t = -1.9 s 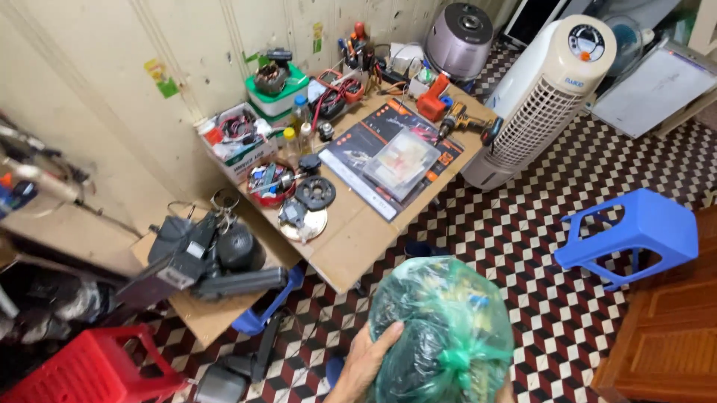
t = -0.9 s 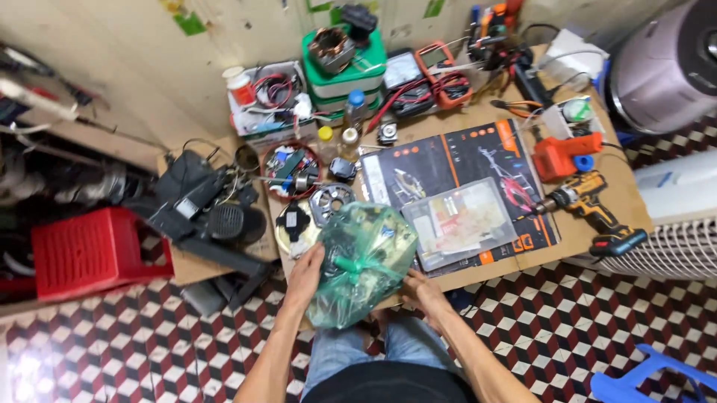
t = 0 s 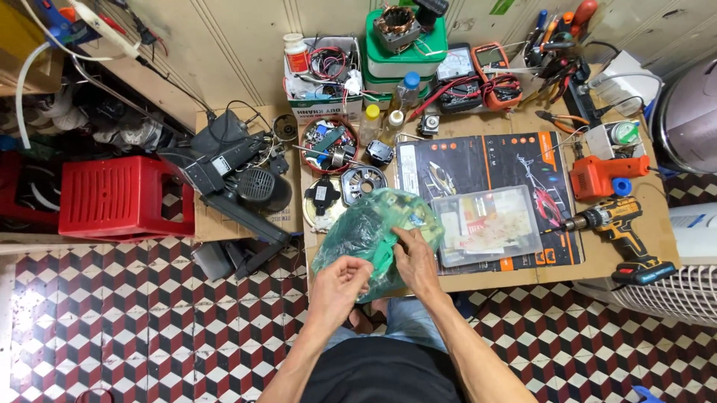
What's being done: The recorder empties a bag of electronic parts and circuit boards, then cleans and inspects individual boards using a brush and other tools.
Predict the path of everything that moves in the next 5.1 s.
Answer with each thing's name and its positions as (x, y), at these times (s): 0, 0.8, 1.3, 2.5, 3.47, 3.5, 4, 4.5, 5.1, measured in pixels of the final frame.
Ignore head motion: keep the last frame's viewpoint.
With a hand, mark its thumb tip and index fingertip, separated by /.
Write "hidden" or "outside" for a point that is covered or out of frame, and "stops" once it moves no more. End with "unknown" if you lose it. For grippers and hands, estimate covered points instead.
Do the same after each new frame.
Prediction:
green plastic bag of circuit boards: (375, 241) (383, 246) (381, 251) (367, 264) (367, 264) (367, 264) (367, 264) (367, 264) (373, 250)
black plastic bag: (356, 232) (357, 238) (358, 244) (362, 244) (469, 209) (469, 205) (492, 161) (509, 140) (480, 134)
left hand: (364, 265)/(367, 263) (321, 260)/(321, 257) (342, 282)/(351, 272) (347, 231)/(359, 231) (382, 161)/(397, 163) (387, 156)/(402, 157) (449, 153)/(408, 139) (460, 192)/(445, 182) (395, 267)/(373, 265)
right hand: (398, 246)/(395, 228) (484, 238)/(485, 229) (343, 328)/(349, 322) (392, 233)/(377, 232) (572, 256)/(538, 238) (563, 269)/(528, 253) (520, 217)/(505, 209) (480, 159)/(481, 147) (462, 178)/(457, 161)

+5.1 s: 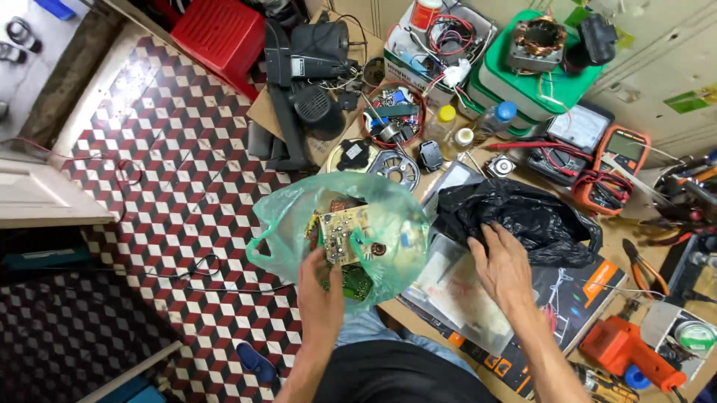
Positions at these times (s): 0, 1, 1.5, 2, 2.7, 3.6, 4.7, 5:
green plastic bag of circuit boards: (342, 237) (344, 241) (344, 241) (344, 241) (353, 246) (360, 245) (373, 233) (365, 231)
black plastic bag: (518, 222) (503, 210) stops
wide yellow circuit board with green back: (345, 233) (363, 235) (359, 237) (342, 244) (524, 262) (494, 231) stops
yellow circuit board with metal heatsink: hidden hidden hidden hidden (376, 247) (371, 242) (413, 215) (407, 223)
long narrow brown circuit board: hidden (308, 207) (308, 207) (308, 207) (308, 207) (308, 207) (347, 208) (335, 210)
left hand: (338, 266)/(325, 249) (340, 235)/(344, 240) (344, 237)/(346, 234) (320, 240)/(331, 242) (332, 253)/(332, 233) (334, 236)/(333, 234) (355, 219)/(358, 196) (348, 218)/(351, 188)
right hand: (469, 244)/(482, 226) (357, 235)/(362, 226) (357, 234)/(362, 230) (364, 288)/(357, 237) (513, 279)/(513, 283) (340, 271)/(360, 252) (408, 231)/(447, 219) (404, 242)/(443, 226)

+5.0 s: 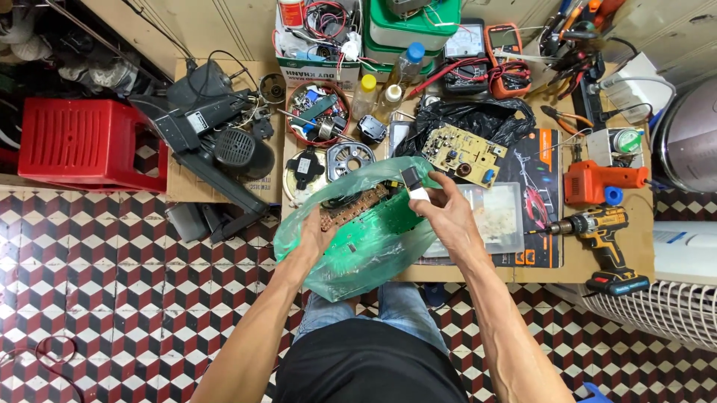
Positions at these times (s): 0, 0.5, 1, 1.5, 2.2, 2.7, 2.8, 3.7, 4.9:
green plastic bag of circuit boards: (358, 229) (354, 236) stops
yellow circuit board with metal heatsink: (410, 185) (391, 229) (360, 231) (381, 224) stops
long narrow brown circuit board: (355, 207) (373, 206) (406, 205) (487, 201) (534, 208) (550, 207) (562, 209) (546, 221) (542, 232)
left hand: (337, 227)/(322, 201) (322, 206)/(323, 209) (291, 239)/(297, 248) (343, 209)/(348, 190) (396, 219)/(407, 214) (413, 233)/(410, 216) (412, 234)/(409, 219) (423, 238)/(424, 227) (430, 238)/(433, 233)
right hand: (414, 204)/(430, 174) (390, 254)/(405, 211) (356, 264)/(368, 228) (431, 202)/(413, 188) (450, 219)/(436, 200) (455, 218)/(442, 200) (458, 219)/(445, 200) (465, 222)/(453, 206) (463, 224)/(452, 217)

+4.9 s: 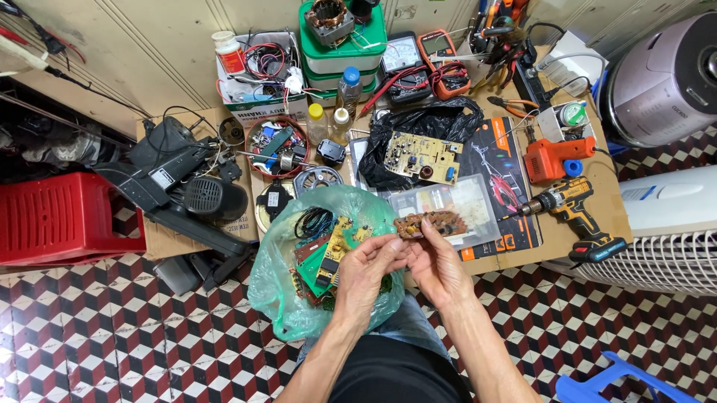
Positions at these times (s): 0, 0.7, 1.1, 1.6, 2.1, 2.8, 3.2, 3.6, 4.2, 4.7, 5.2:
long narrow brown circuit board: (429, 225) (438, 211) (410, 228) (402, 237) (403, 238) (402, 239) (402, 240) (406, 241) (453, 234) (436, 205) (443, 208)
left hand: (395, 243)/(400, 237) (395, 258)/(399, 257) (378, 235)/(383, 223) (388, 236)/(391, 228) (382, 232)/(392, 228) (379, 231)/(389, 227) (380, 232)/(388, 229) (388, 236)/(395, 232) (385, 273)/(387, 265) (358, 275)/(325, 240) (297, 298)/(253, 261)
right hand: (426, 222)/(416, 217) (424, 231)/(416, 215) (416, 251)/(401, 232) (409, 259)/(394, 245) (415, 249)/(396, 241) (412, 249)/(392, 241) (411, 250)/(391, 240) (415, 250)/(396, 244) (449, 240)/(441, 244) (446, 208)/(457, 187) (400, 234)/(404, 206)

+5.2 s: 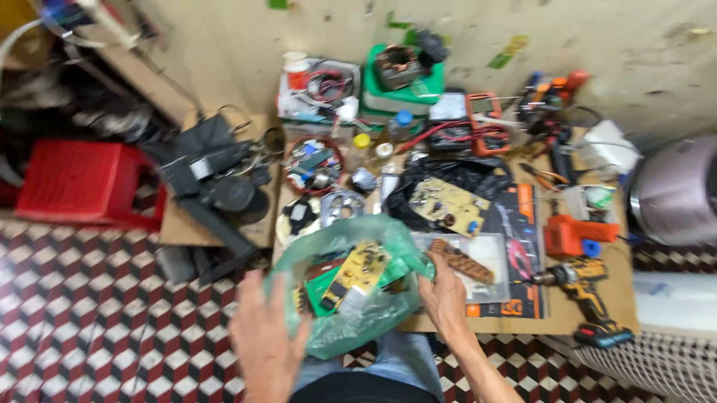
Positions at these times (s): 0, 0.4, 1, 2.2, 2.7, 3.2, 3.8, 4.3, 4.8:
green plastic bag of circuit boards: (347, 285) (345, 282) (346, 287) (357, 265) (343, 282) (342, 271) (336, 268) (335, 273) (341, 270)
wide yellow circuit board with green back: (449, 206) (450, 202) (479, 192) (339, 256) (333, 258) (327, 256) (308, 234) (310, 248) (320, 247)
left hand: (307, 319)/(277, 272) (304, 293)/(274, 264) (298, 315)/(262, 301) (296, 281)/(265, 260) (368, 311)/(341, 269) (337, 282)/(327, 252) (315, 259)/(312, 239) (317, 266)/(313, 252) (331, 277)/(329, 254)
right hand: (417, 278)/(426, 251) (469, 232)/(475, 227) (498, 200)/(495, 202) (441, 211)/(447, 183) (429, 224)/(415, 198) (419, 257)/(417, 250) (394, 287)/(372, 251) (387, 308)/(376, 283) (421, 268)/(415, 251)

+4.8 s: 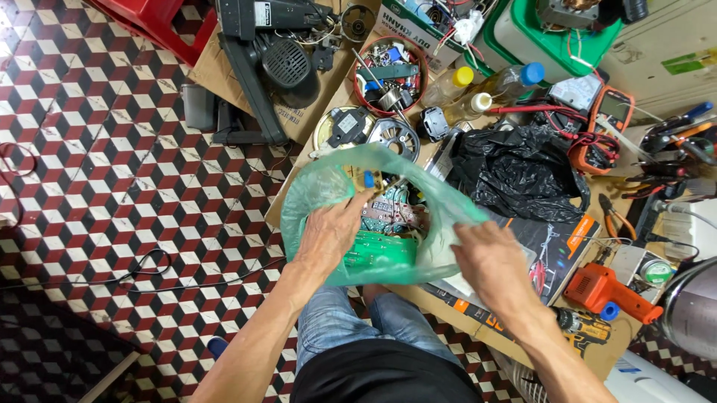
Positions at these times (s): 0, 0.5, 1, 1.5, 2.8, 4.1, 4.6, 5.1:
green plastic bag of circuit boards: (375, 218) (352, 255) hidden hidden outside outside stops
wide yellow circuit board with green back: (363, 180) (346, 186) (302, 200) hidden hidden hidden hidden hidden
long narrow brown circuit board: (486, 258) (486, 258) (486, 258) (486, 258) (486, 258) (551, 291) (548, 295) (580, 322)
left hand: (357, 216)/(368, 192) (419, 266)/(417, 242) (247, 147)/(289, 142) outside outside (545, 275)/(541, 262) (543, 280)/(539, 268) (579, 305)/(576, 290)
right hand: (453, 255)/(456, 235) (409, 275)/(406, 245) (384, 238)/(383, 205) (329, 210)/(356, 166) (394, 263)/(410, 254) (563, 305)/(539, 282) (553, 312)/(535, 284) (602, 310)/(590, 291)

